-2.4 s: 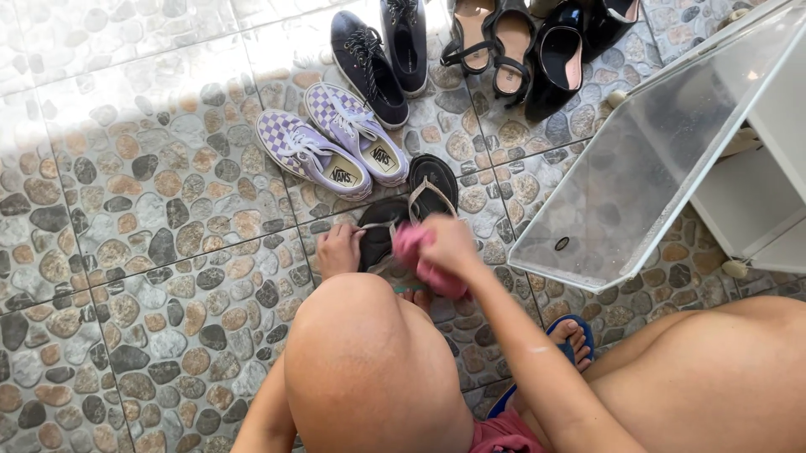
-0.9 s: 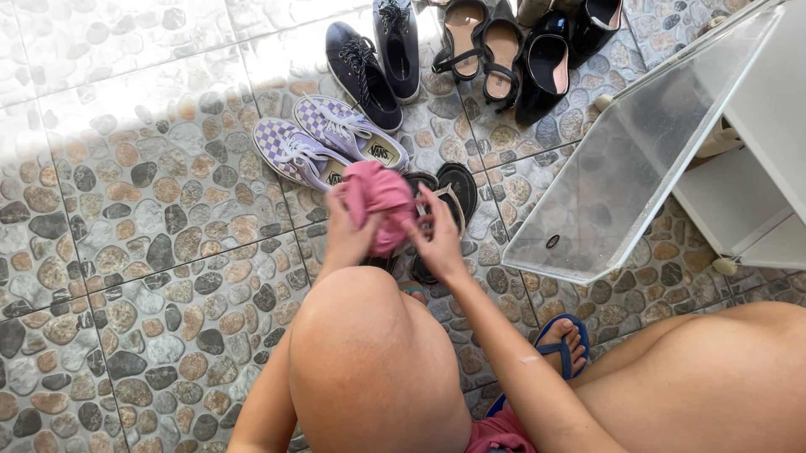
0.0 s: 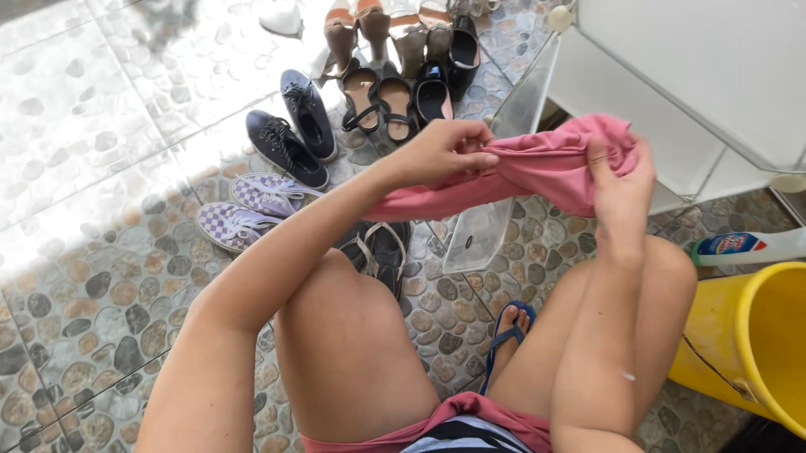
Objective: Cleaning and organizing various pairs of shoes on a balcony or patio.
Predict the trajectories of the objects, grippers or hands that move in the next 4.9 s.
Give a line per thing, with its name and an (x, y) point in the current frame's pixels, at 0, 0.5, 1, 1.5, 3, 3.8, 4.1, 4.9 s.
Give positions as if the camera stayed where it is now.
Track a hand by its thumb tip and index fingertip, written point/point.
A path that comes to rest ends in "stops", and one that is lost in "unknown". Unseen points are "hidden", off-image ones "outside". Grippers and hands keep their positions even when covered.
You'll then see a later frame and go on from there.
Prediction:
pink cloth: (535, 170) (513, 173) stops
black flip-flop with beige strap: (355, 245) (355, 245) (371, 248) (204, 272) (229, 359) (252, 300) (277, 224) (440, 339)
black flip-flop with beige strap: (388, 252) (388, 252) (409, 232) (289, 196) (244, 323) (281, 285) (374, 248) (605, 296)
left hand: (495, 160)/(490, 154) (347, 243)/(338, 244) (366, 262)/(362, 259) (203, 280)/(210, 278) (209, 368)/(212, 361) (243, 298)/(249, 296) (264, 208)/(265, 208) (427, 338)/(433, 331)
right hand: (595, 139)/(610, 129) (398, 239)/(399, 236) (391, 276)/(418, 252) (288, 246)/(295, 220) (276, 323)/(256, 309) (321, 306)/(307, 290) (389, 253)/(379, 241) (602, 305)/(588, 302)

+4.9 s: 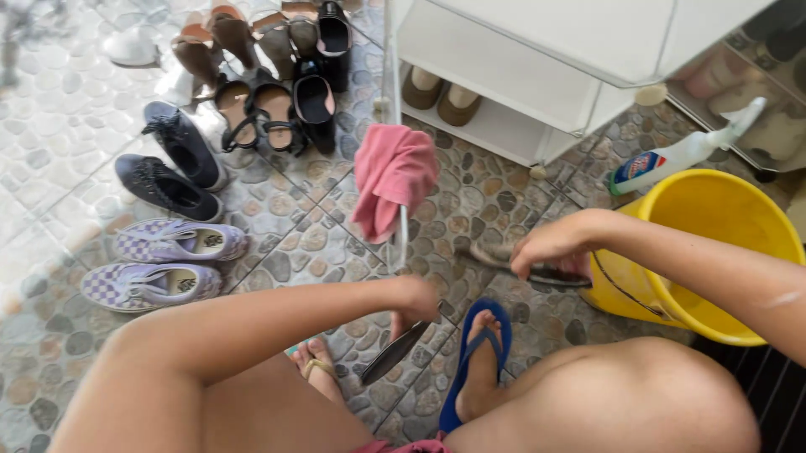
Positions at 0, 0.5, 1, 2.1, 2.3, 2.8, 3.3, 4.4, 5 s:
pink cloth: (393, 176) (393, 176) (393, 176) (393, 176) (393, 176) (393, 176) (393, 176) (219, 241) (180, 301)
black flip-flop with beige strap: (395, 350) (423, 217) (470, 148) (482, 134) (477, 135) (481, 132) (488, 119) stops
black flip-flop with beige strap: (523, 266) (509, 176) (509, 157) (501, 144) (502, 149) (509, 141) (517, 132) stops
left hand: (386, 351)/(393, 341) (407, 217)/(408, 206) (470, 136)/(465, 134) (472, 159)/(469, 139) (464, 152)/(459, 140) (471, 160)/(472, 148) (473, 203)/(454, 181) (196, 281)/(177, 253) (141, 285)/(161, 264)
right hand: (524, 274)/(516, 273) (497, 189)/(498, 181) (480, 181)/(504, 168) (490, 132)/(505, 130) (501, 131)/(513, 132) (495, 153)/(519, 141) (461, 186)/(455, 169) (243, 221)/(202, 219) (237, 273)/(211, 244)

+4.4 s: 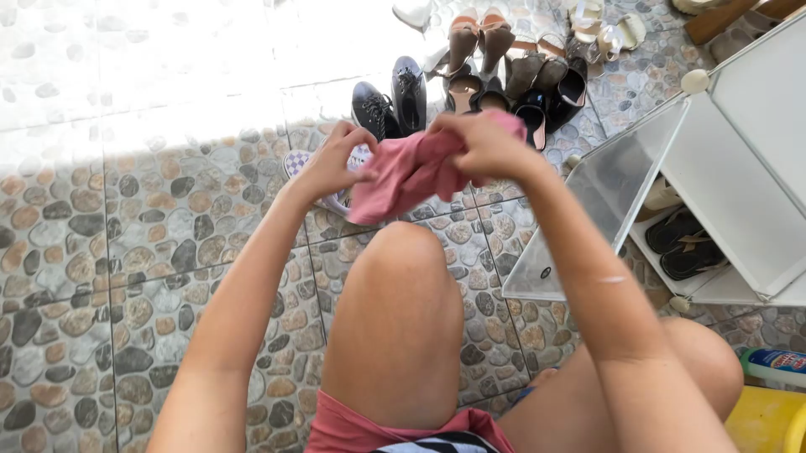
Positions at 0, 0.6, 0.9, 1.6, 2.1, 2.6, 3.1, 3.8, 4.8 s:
pink cloth: (422, 166) (362, 188) (446, 177) (440, 172) (334, 23) (28, 97) (57, 48) outside outside
purple checkered sneaker: (317, 180) (317, 180) (317, 180) (331, 194) (273, 60) (28, 106) outside outside outside
left hand: (378, 182)/(378, 153) (363, 158)/(375, 153) (351, 177)/(344, 178) (340, 195)/(332, 195) (139, 63)/(283, 43) outside/(71, 132) outside outside outside
right hand: (463, 164)/(431, 143) (407, 198)/(397, 164) (483, 155)/(467, 142) (466, 143)/(446, 146) (303, 109)/(311, 74) outside/(7, 5) outside outside outside

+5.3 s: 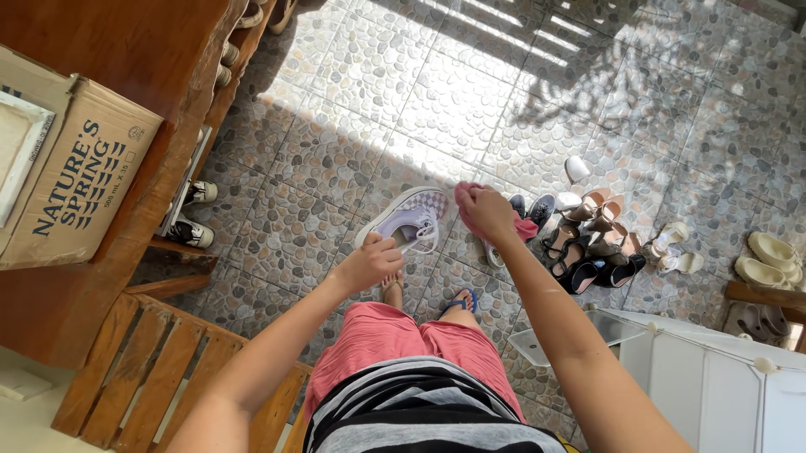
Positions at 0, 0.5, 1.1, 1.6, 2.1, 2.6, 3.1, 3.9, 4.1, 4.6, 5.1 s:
pink cloth: (485, 208) (444, 209) (471, 221) (438, 186) (433, 222) (427, 221) (444, 205) (449, 221) (508, 226) (449, 240) (515, 217)
purple checkered sneaker: (403, 220) (398, 226) (417, 224) (414, 230) (405, 218) (404, 220) (401, 217) (396, 213) (413, 201) (440, 219) (354, 201)
left hand: (394, 268)/(394, 268) (405, 270)/(404, 271) (401, 277)/(399, 277) (409, 275)/(405, 274) (410, 225)/(391, 226) (394, 176)/(407, 188) (388, 167)/(418, 172) (387, 214)/(397, 203) (379, 213)/(385, 200) (379, 214)/(397, 215) (404, 236)/(375, 220)
right hand: (453, 197)/(459, 202) (408, 221)/(414, 219) (456, 197)/(461, 199) (431, 210)/(434, 202) (433, 206)/(435, 207) (414, 218)/(419, 219) (414, 228)/(421, 222) (452, 225)/(461, 212) (486, 223)/(491, 208) (493, 207)/(473, 199) (548, 220)/(531, 205)

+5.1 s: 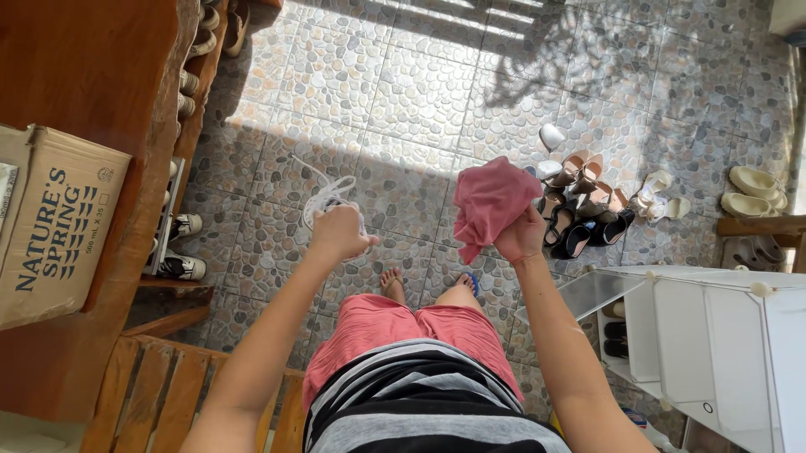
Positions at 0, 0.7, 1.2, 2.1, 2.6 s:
pink cloth: (494, 201) (401, 206) (446, 198) (445, 250) (494, 212)
purple checkered sneaker: (332, 211) (415, 231) (412, 189) (423, 208) (400, 212)
left hand: (387, 237)/(356, 227) (398, 267)/(410, 254) (394, 253)/(402, 243) (395, 252)/(401, 248) (379, 256)/(386, 253)
right hand: (525, 198)/(506, 186) (393, 217)/(401, 217) (413, 224)/(418, 220) (410, 226)/(421, 230) (478, 188)/(472, 183)

